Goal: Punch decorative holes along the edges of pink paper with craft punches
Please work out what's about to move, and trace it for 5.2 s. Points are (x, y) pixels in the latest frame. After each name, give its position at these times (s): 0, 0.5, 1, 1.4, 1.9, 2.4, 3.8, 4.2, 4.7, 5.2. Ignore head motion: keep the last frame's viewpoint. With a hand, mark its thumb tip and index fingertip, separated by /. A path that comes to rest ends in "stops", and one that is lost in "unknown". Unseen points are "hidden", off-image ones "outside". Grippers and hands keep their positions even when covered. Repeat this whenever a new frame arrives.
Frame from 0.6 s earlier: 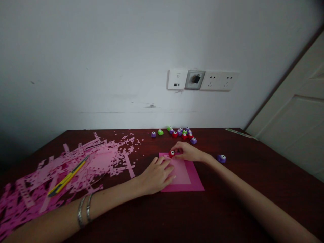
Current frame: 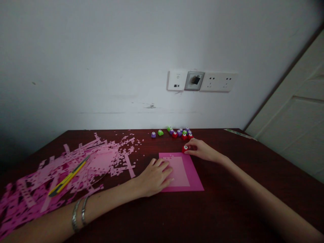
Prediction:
red craft punch: (185, 149) (211, 159) stops
purple craft punch: (153, 135) (153, 135) (153, 135) (153, 135) (154, 135) (154, 135) (173, 153) stops
left hand: (173, 180)/(173, 172) (173, 181)/(173, 171) (167, 166)/(168, 155) (150, 136)/(150, 136) (153, 137)/(154, 137) (154, 137)/(154, 137) (172, 156)/(172, 152) (172, 156)/(171, 152) (166, 153)/(165, 152) (164, 161)/(163, 159)
right hand: (185, 151)/(184, 150) (211, 161)/(210, 159) (208, 155)/(206, 149) (168, 138)/(167, 138) (156, 136)/(156, 136) (155, 137)/(154, 136) (177, 155)/(174, 152) (177, 155)/(174, 152) (180, 155)/(180, 153) (181, 159)/(181, 160)

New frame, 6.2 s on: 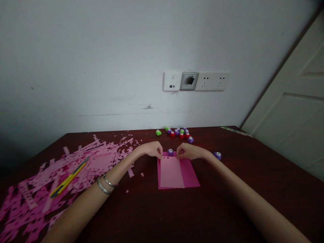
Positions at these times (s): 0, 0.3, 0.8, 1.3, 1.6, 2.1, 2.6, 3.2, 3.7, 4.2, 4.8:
light pink paper sheet: (171, 171) (173, 171) (172, 170) (171, 168) (171, 167) stops
left hand: (162, 158)/(161, 159) (161, 158)/(161, 160) (160, 157)/(160, 159) (159, 156)/(159, 158) (160, 156)/(159, 158) (160, 156)/(158, 157) (160, 155)/(159, 156) (159, 153)/(159, 156) (160, 153)/(159, 155) (160, 153)/(159, 155) (162, 142)/(157, 146)
right hand: (179, 158)/(179, 160) (178, 156)/(181, 159) (179, 155)/(180, 159) (177, 154)/(178, 157) (176, 153)/(179, 157) (177, 153)/(179, 157) (177, 152)/(179, 156) (177, 151)/(178, 154) (177, 150)/(178, 154) (177, 151)/(178, 154) (172, 145)/(182, 153)

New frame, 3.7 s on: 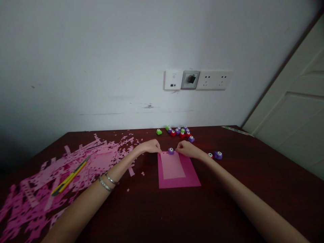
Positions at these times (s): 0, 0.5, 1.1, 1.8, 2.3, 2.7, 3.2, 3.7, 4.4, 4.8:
purple craft punch: (171, 151) (171, 151) (171, 151) (171, 152) (171, 152) (171, 152) (170, 151) (180, 148) (199, 154) (200, 154)
left hand: (161, 153)/(159, 155) (160, 153)/(160, 154) (162, 141)/(158, 145) (176, 150)/(168, 153) (176, 151)/(166, 153) (173, 152)/(168, 153) (177, 184)/(175, 170) (177, 191)/(175, 173) (177, 195)/(177, 174) (157, 141)/(159, 139)
right hand: (177, 150)/(179, 153) (178, 150)/(179, 153) (172, 145)/(182, 152) (170, 152)/(177, 154) (172, 152)/(176, 153) (169, 150)/(179, 154) (173, 154)/(171, 151) (181, 151)/(181, 149) (201, 157)/(201, 155) (187, 142)/(186, 142)

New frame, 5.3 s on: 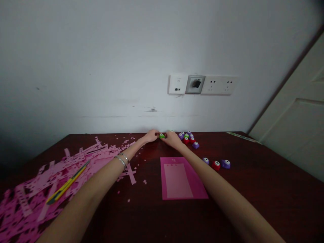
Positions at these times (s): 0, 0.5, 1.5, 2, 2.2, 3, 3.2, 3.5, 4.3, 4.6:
green craft punch: (162, 136) (162, 136) (175, 155) (176, 159) stops
left hand: (159, 136)/(161, 137) (160, 137)/(162, 137) (174, 158)/(175, 154) (175, 161)/(176, 158) (176, 162)/(176, 158) (168, 168)/(165, 165) (168, 169)/(165, 166) (167, 168)/(165, 167) (165, 165)/(163, 168) (164, 164)/(163, 167)
right hand: (162, 138)/(166, 138) (162, 138)/(165, 139) (178, 159)/(176, 156) (179, 162)/(177, 160) (180, 162)/(177, 160) (184, 165)/(184, 165) (184, 165)/(183, 165) (184, 165)/(183, 165) (185, 163)/(184, 166) (183, 162)/(183, 166)

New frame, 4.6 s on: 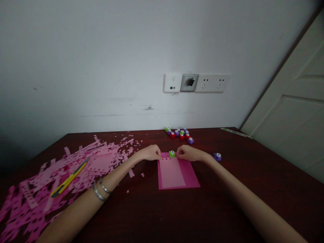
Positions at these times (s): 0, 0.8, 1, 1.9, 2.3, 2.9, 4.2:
left hand: (161, 159)/(159, 161) (159, 156)/(158, 159) (159, 156)/(158, 158) (158, 155)/(157, 158) (158, 153)/(155, 156) (168, 144)/(162, 150) (175, 151)/(167, 153)
right hand: (179, 156)/(179, 160) (177, 154)/(177, 158) (177, 154)/(177, 157) (177, 153)/(177, 157) (177, 152)/(177, 154) (170, 149)/(180, 156) (170, 153)/(179, 157)

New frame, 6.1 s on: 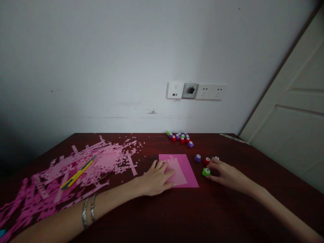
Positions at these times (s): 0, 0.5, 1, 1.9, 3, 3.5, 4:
purple craft punch: (190, 144) (190, 144) (190, 144) (177, 144) (171, 155) stops
light pink paper sheet: (175, 171) (175, 171) (175, 171) (175, 171) (174, 172) (178, 167) (183, 172)
left hand: (175, 185)/(175, 172) (177, 161)/(179, 153) (184, 145)/(187, 147) (176, 148)/(178, 146) (167, 167)/(164, 162) (167, 157)/(166, 158) (167, 163)/(167, 163)
right hand: (208, 175)/(207, 172) (203, 149)/(203, 148) (191, 146)/(195, 146) (180, 148)/(180, 148) (184, 157)/(182, 158) (183, 161)/(182, 163) (181, 162)/(182, 167)

